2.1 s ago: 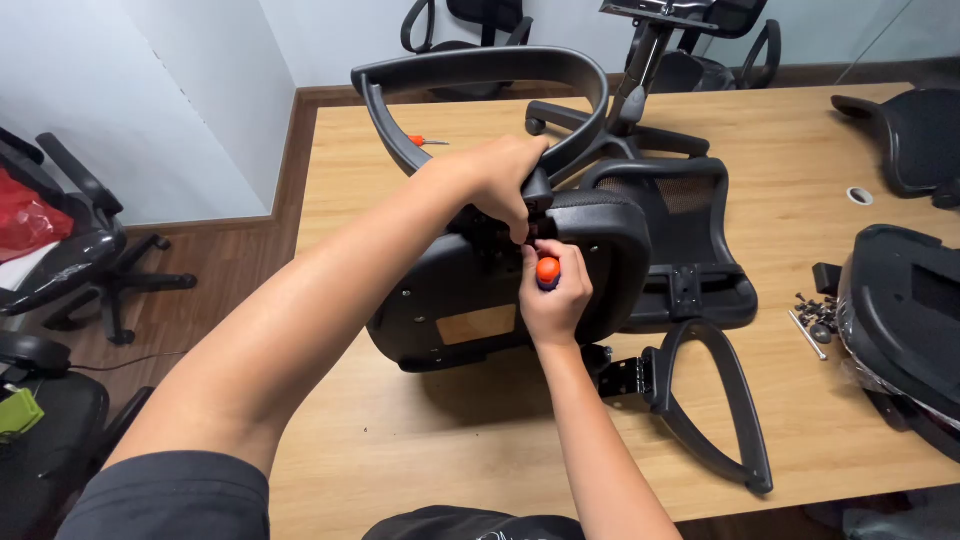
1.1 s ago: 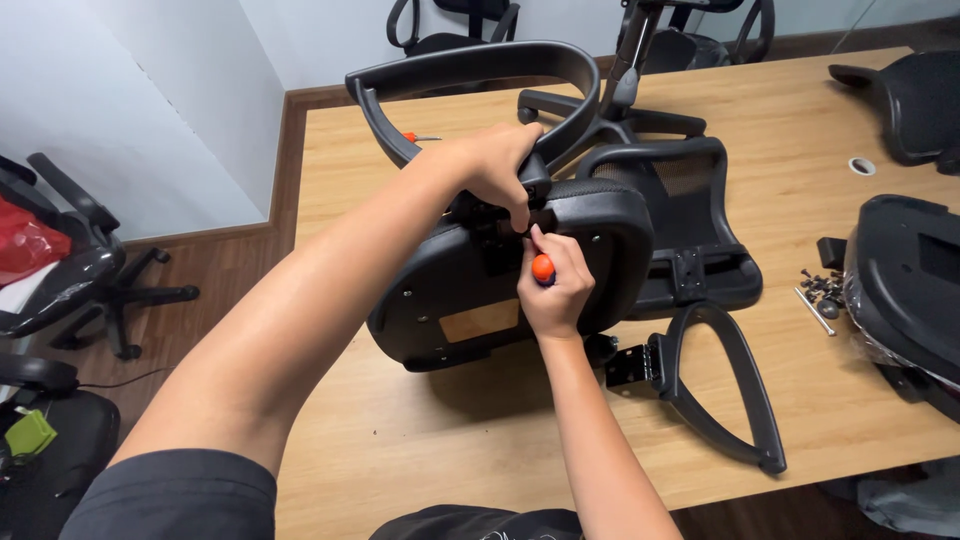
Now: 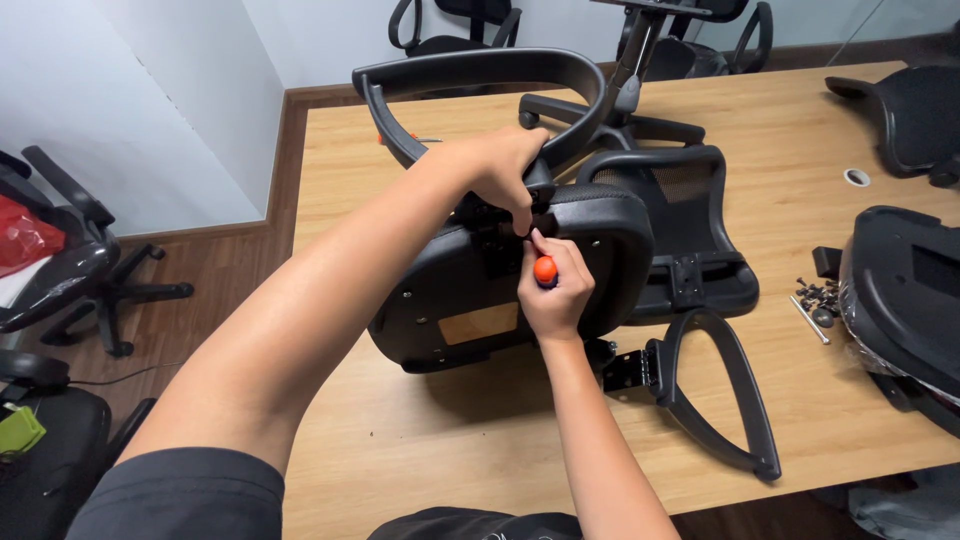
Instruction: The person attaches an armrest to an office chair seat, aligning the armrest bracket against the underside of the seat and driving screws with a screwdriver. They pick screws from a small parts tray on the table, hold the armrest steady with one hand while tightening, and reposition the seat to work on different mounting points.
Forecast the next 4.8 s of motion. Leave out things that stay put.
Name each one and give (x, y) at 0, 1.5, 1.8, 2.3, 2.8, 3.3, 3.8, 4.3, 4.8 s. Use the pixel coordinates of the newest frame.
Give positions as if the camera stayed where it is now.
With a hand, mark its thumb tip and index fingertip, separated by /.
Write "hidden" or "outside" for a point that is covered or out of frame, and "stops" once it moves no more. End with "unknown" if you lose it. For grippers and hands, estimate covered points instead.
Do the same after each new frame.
large orange and blue screwdriver: (546, 272) (547, 273) (551, 269) (550, 273) (548, 275) (560, 265) (582, 184) (580, 185) (581, 175)
left hand: (516, 230)/(534, 155) (517, 231)/(534, 160) (516, 232)/(533, 161) (515, 233)/(534, 163) (515, 234)/(532, 164) (514, 234)/(535, 165) (515, 235)/(548, 176) (520, 232)/(548, 164) (508, 205)/(439, 128)
right hand: (529, 241)/(536, 232) (530, 243)/(537, 231) (526, 243)/(542, 231) (529, 247)/(540, 230) (526, 249)/(536, 234) (530, 247)/(538, 240) (550, 174)/(562, 169) (535, 211)/(537, 125) (534, 200)/(557, 134)

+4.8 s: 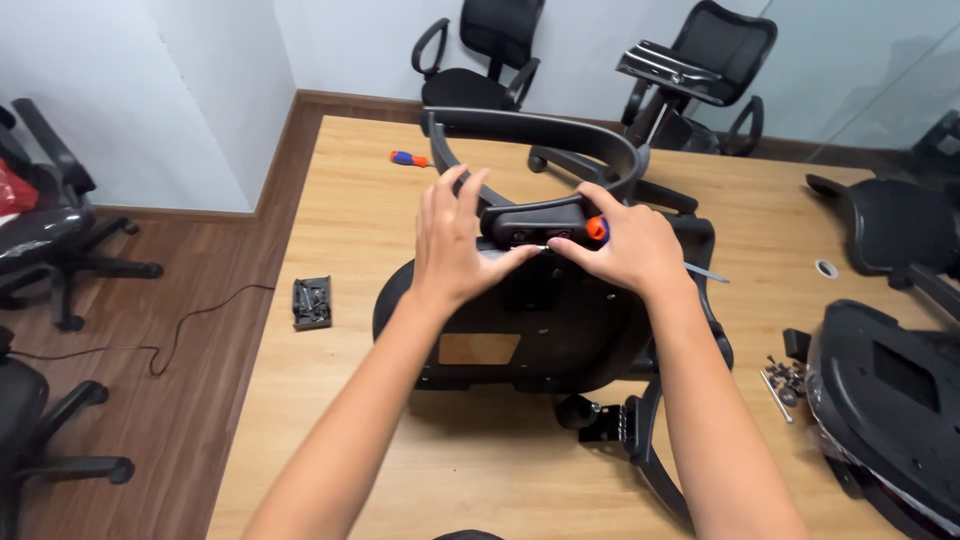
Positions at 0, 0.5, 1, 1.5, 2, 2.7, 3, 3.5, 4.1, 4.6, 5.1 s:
black chair seat with brown label: (513, 312) (517, 310) (528, 311) (486, 301) (457, 282) (473, 283) (482, 285) (470, 272) (469, 263) (476, 272) (476, 276)
black loop armrest: (531, 162) (527, 158) (539, 152) (516, 147) (485, 140) (500, 139) stops
large orange and blue screwdriver: (603, 231) (594, 217) (561, 204) (542, 202) (518, 210) (521, 202) (527, 202) (521, 209) (523, 205) (529, 201) (531, 207)
small black tray of screws: (312, 303) (312, 303) (312, 303) (312, 303) (317, 304) (335, 339) (343, 350) (347, 359) (348, 363) (341, 356) (341, 356)
left hand: (533, 249)/(481, 167) (508, 286)/(467, 229) (494, 293)/(477, 232) (346, 283)/(344, 283) (331, 346)/(326, 328) (359, 387)/(351, 368) (352, 368)/(346, 364) (345, 346)/(357, 316) (344, 332)/(345, 333) (341, 365)/(345, 350) (354, 355)/(352, 354)
right hand: (555, 248)/(584, 188) (551, 264)/(566, 171) (497, 240)/(516, 182) (482, 233)/(510, 198) (455, 228)/(477, 188) (460, 223)/(488, 182) (464, 224)/(488, 186) (461, 226)/(490, 184) (462, 220)/(491, 181) (471, 222)/(495, 181) (467, 229)/(492, 188)

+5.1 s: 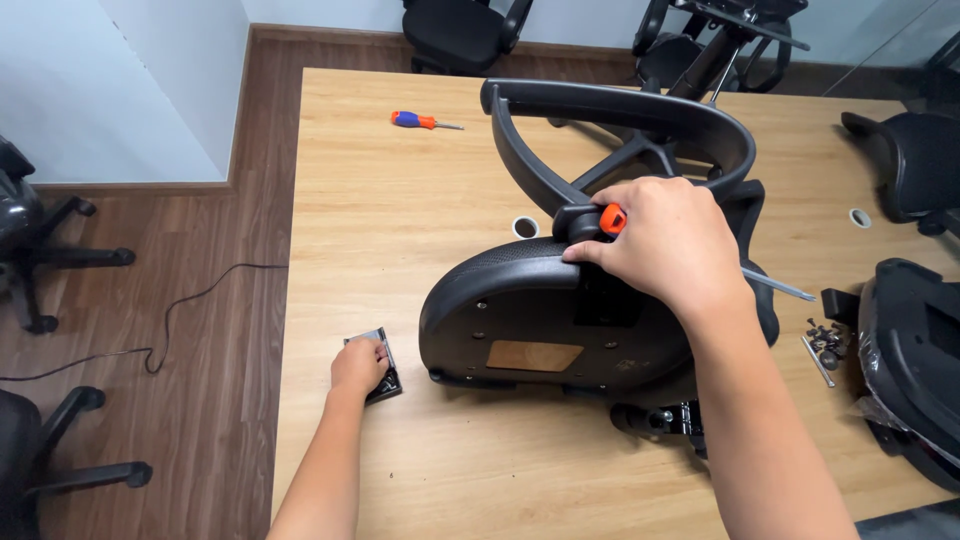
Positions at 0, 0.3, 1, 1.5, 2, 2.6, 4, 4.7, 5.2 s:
black chair seat with brown label: (581, 320) (583, 324) (586, 346) (593, 362) (618, 368) (642, 373) stops
black loop armrest: (615, 145) (620, 149) (626, 167) (625, 182) (653, 190) (699, 186) (714, 182) (715, 180) (720, 178)
large orange and blue screwdriver: (653, 235) (652, 235) (650, 228) (645, 224) (695, 248) (739, 244) (745, 259) stops
small metal screw: hidden (377, 345) (376, 331) (445, 301) (585, 314) (616, 320) (618, 315) (630, 313) (631, 311)
left hand: (383, 359)/(380, 358) (372, 344)/(375, 345) (369, 332)/(379, 327) (438, 306)/(441, 296) (590, 319)/(575, 312) (619, 327)/(610, 318) (618, 318)/(614, 310) (632, 320)/(623, 310) (619, 329)/(636, 311)
right hand: (568, 262)/(593, 205) (573, 265)/(600, 208) (617, 266)/(608, 221) (612, 269)/(615, 221) (629, 316)/(614, 225) (660, 315)/(658, 251) (654, 318)/(659, 249) stops

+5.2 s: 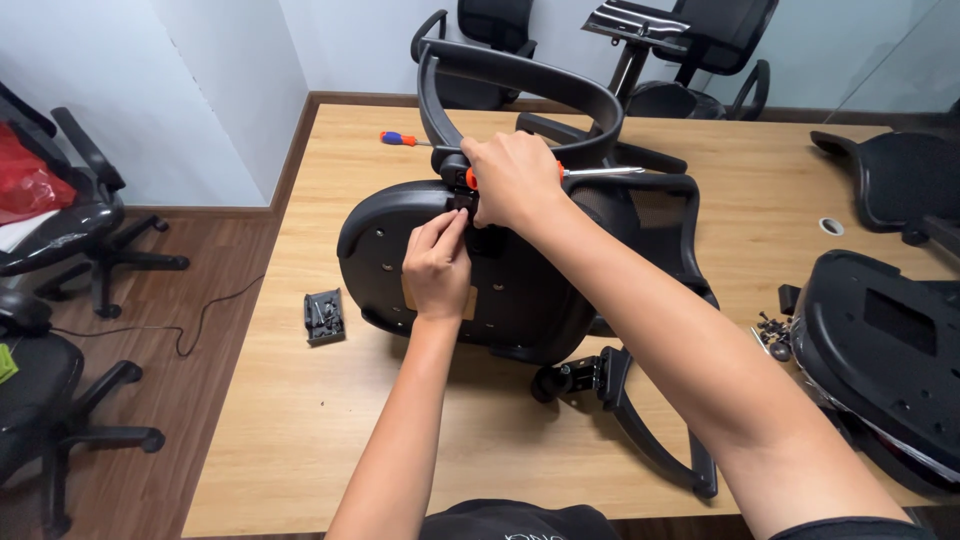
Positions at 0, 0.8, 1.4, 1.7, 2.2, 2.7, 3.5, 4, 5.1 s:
black loop armrest: (516, 99) (515, 99) (517, 100) (517, 101) (516, 101) (513, 98) (510, 98) (511, 96) (485, 116)
large orange and blue screwdriver: (554, 174) (551, 173) (553, 174) (554, 174) (552, 174) (550, 172) (547, 170) (549, 170) (537, 163)
left hand: (459, 229)/(465, 209) (456, 224)/(454, 212) (451, 232)/(463, 211) (462, 222)/(459, 205) (464, 221)/(457, 204) (457, 219)/(454, 209) (454, 213)/(444, 205) (457, 214)/(448, 216) (462, 210)/(410, 127)

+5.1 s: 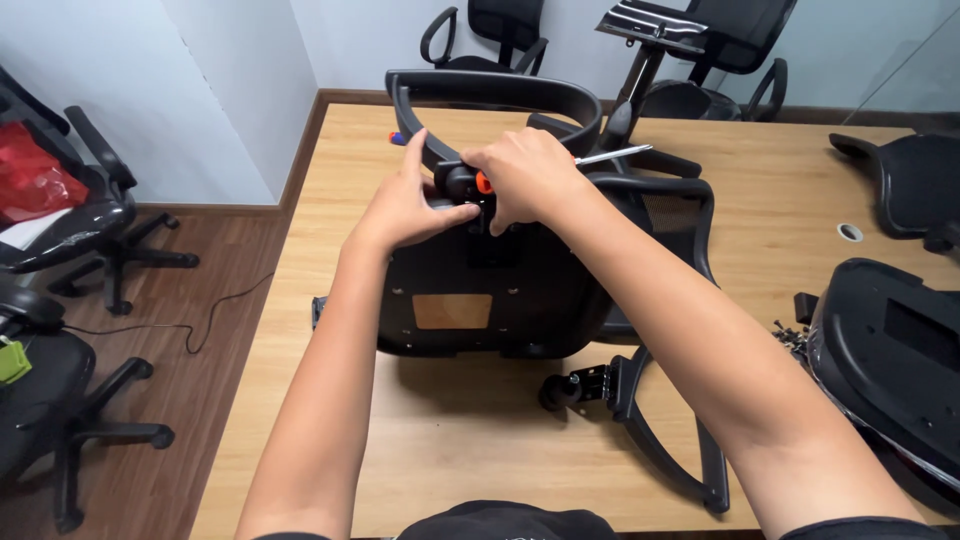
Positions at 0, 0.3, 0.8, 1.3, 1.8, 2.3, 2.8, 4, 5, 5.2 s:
black chair seat with brown label: (487, 282) (488, 284) (493, 280) (491, 274) (481, 278) (482, 278) (482, 277) (472, 281) stops
black loop armrest: (495, 120) (465, 123) (476, 125) (461, 121) (448, 119) (443, 111) (443, 111) (425, 103) stops
large orange and blue screwdriver: (547, 168) (546, 177) (561, 184) (629, 215) (583, 246) (568, 268) (560, 270) (549, 256) (544, 267) (543, 268)
left hand: (472, 215)/(420, 131) (476, 224)/(461, 154) (494, 223)/(470, 169) (471, 217)/(447, 158) (469, 224)/(472, 163) (470, 222)/(470, 168) (471, 220)/(473, 165) stops
right hand: (503, 233)/(477, 171) (508, 231)/(465, 164) (548, 193)/(541, 179) (604, 194)/(612, 194) (580, 260)/(584, 231) (562, 280)/(570, 255) (553, 285)/(563, 260) (546, 270)/(569, 264) (539, 272)/(545, 275) (531, 286)/(559, 267)

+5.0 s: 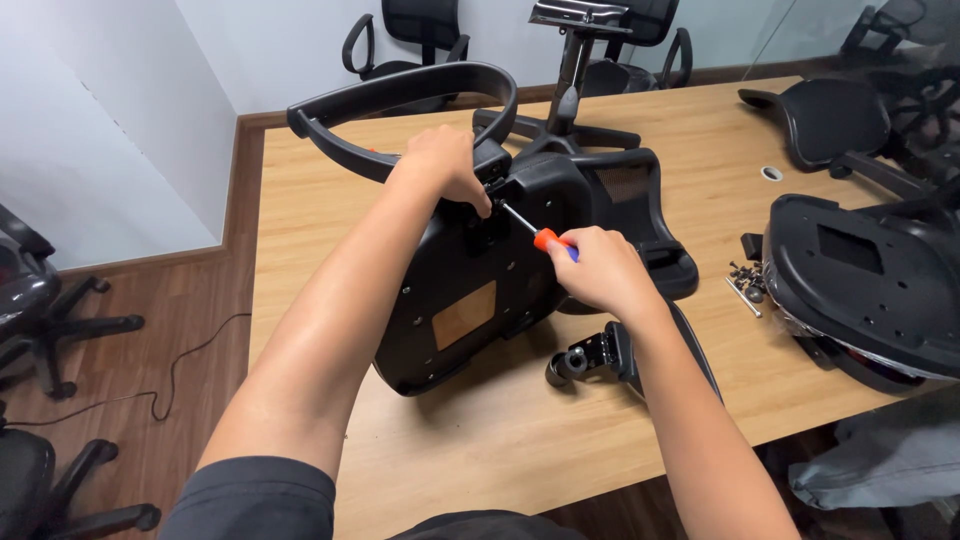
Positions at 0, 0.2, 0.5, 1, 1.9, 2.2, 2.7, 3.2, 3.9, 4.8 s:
large orange and blue screwdriver: (554, 245) (555, 245) (558, 242) (558, 248) (552, 243) (558, 244) (558, 240) (558, 233) (536, 260) (534, 261)
right hand: (552, 250)/(555, 252) (548, 264)/(567, 242) (554, 243)/(562, 250) (550, 265)/(570, 242) (548, 252)/(567, 252) (545, 258)/(551, 259) (555, 242)/(561, 250) (551, 243)/(568, 238) (531, 274)/(533, 255) (529, 275)/(535, 251)

